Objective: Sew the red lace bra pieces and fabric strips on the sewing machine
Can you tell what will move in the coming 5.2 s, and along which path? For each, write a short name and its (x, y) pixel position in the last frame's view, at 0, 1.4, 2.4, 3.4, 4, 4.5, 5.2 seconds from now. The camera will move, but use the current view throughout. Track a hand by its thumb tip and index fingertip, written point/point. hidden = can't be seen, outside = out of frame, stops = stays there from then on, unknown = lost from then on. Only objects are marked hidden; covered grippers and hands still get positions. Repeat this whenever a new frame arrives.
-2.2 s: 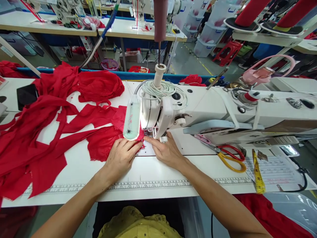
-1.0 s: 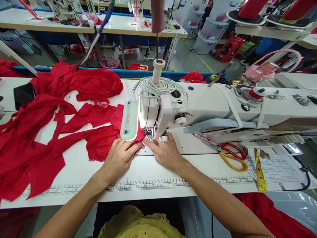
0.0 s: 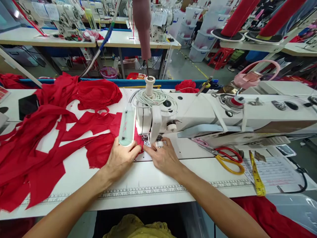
left hand: (134, 147)/(138, 151) (131, 143)/(133, 145) (134, 165)/(137, 154) (132, 151)/(137, 152) (137, 146)/(137, 150) (138, 143)/(137, 148) (139, 142)/(135, 149)
right hand: (155, 150)/(143, 145) (145, 155)/(142, 152) (144, 147)/(137, 143) (144, 151)/(140, 153) (146, 147)/(144, 151) (147, 157)/(142, 156) (148, 156)/(142, 155)

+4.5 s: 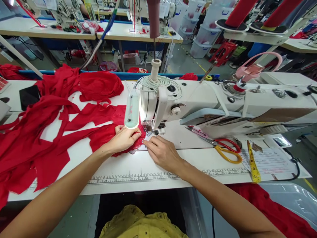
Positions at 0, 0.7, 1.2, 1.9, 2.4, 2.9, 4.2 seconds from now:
left hand: (140, 132)/(139, 138) (142, 131)/(137, 138) (142, 130)/(133, 138) (141, 131)/(136, 137) (141, 132)/(134, 141) (139, 137)/(143, 140) (137, 142)/(146, 140)
right hand: (150, 145)/(144, 145) (151, 145)/(145, 144) (151, 145)/(145, 144) (151, 146)/(142, 141) (150, 147)/(143, 142) (150, 147)/(143, 143) (154, 141)/(145, 136)

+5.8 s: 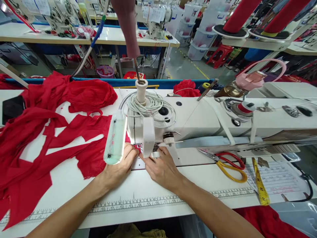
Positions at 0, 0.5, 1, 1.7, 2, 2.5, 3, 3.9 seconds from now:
red lace bra piece: (98, 146) (98, 146) (97, 147) (98, 146) (98, 146) (98, 146) (98, 142) (100, 137)
left hand: (129, 154)/(136, 153) (129, 155)/(138, 153) (134, 153)/(136, 153) (130, 156)/(139, 153) (127, 160)/(139, 154) (123, 161)/(137, 156) (120, 162)/(137, 157) (126, 157)/(137, 150)
right hand: (148, 159)/(141, 156) (148, 157)/(142, 156) (149, 157)/(140, 155) (152, 154)/(149, 161) (148, 157)/(140, 155) (146, 159)/(138, 152) (147, 160)/(139, 153) (147, 157)/(141, 152)

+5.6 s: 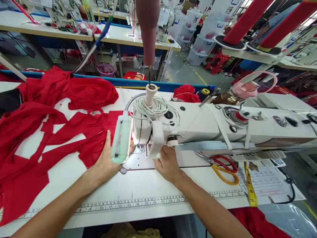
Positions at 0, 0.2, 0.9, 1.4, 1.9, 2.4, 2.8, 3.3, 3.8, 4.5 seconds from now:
red lace bra piece: (99, 136) (99, 136) (91, 170) (91, 204) (138, 180) (136, 177) stops
left hand: (127, 154)/(135, 145) (126, 154)/(136, 146) (93, 153)/(94, 154) (69, 196)/(76, 186) (119, 162)/(126, 157) (131, 176)/(138, 167) (128, 173)/(137, 163) (133, 176)/(133, 156) (130, 177)/(136, 162) (133, 180)/(140, 168)
right hand: (157, 152)/(153, 156) (153, 152)/(151, 159) (108, 191)/(103, 198) (119, 211)/(125, 212) (158, 176)/(149, 168) (144, 173)/(137, 169) (144, 166)/(146, 158) (138, 175)/(140, 155) (139, 177)/(141, 158) (147, 165)/(141, 159)

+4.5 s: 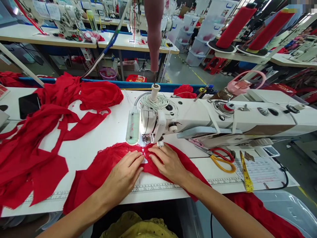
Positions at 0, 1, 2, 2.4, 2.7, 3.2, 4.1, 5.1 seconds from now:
left hand: (141, 167)/(146, 157) (146, 176)/(146, 161) (139, 166)/(138, 150) (139, 166)/(137, 150) (138, 166)/(138, 150) (138, 166)/(137, 150) (137, 170)/(136, 149) (137, 170)/(136, 149)
right hand: (152, 154)/(147, 150) (145, 145)/(145, 148) (144, 167)/(145, 149) (145, 169)/(145, 150) (145, 170)/(146, 150) (145, 170)/(145, 150) (147, 174)/(145, 149) (147, 175)/(146, 150)

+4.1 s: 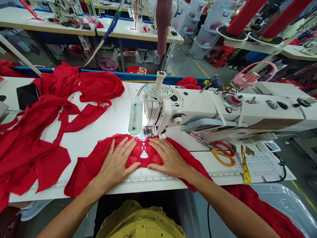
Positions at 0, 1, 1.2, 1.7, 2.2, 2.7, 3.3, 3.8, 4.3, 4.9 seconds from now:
red lace bra piece: (144, 158) (144, 158) (144, 158) (143, 158) (143, 160) (112, 190) (106, 191) (79, 158) (111, 122) (108, 126)
left hand: (138, 161)/(138, 141) (138, 161)/(137, 141) (138, 161)/(137, 141) (138, 162)/(138, 142) (142, 148)/(140, 136) (102, 157)/(106, 163) (103, 171)/(115, 170) (85, 114)/(83, 121) (132, 143)/(138, 144) (133, 150)/(136, 147)
right hand: (148, 166)/(147, 142) (148, 166)/(147, 142) (148, 166)/(147, 143) (147, 167)/(147, 144) (158, 142)/(156, 144) (131, 179)/(118, 177) (122, 163)/(126, 168) (129, 158)/(127, 149) (154, 151)/(149, 149) (147, 149)/(142, 149)

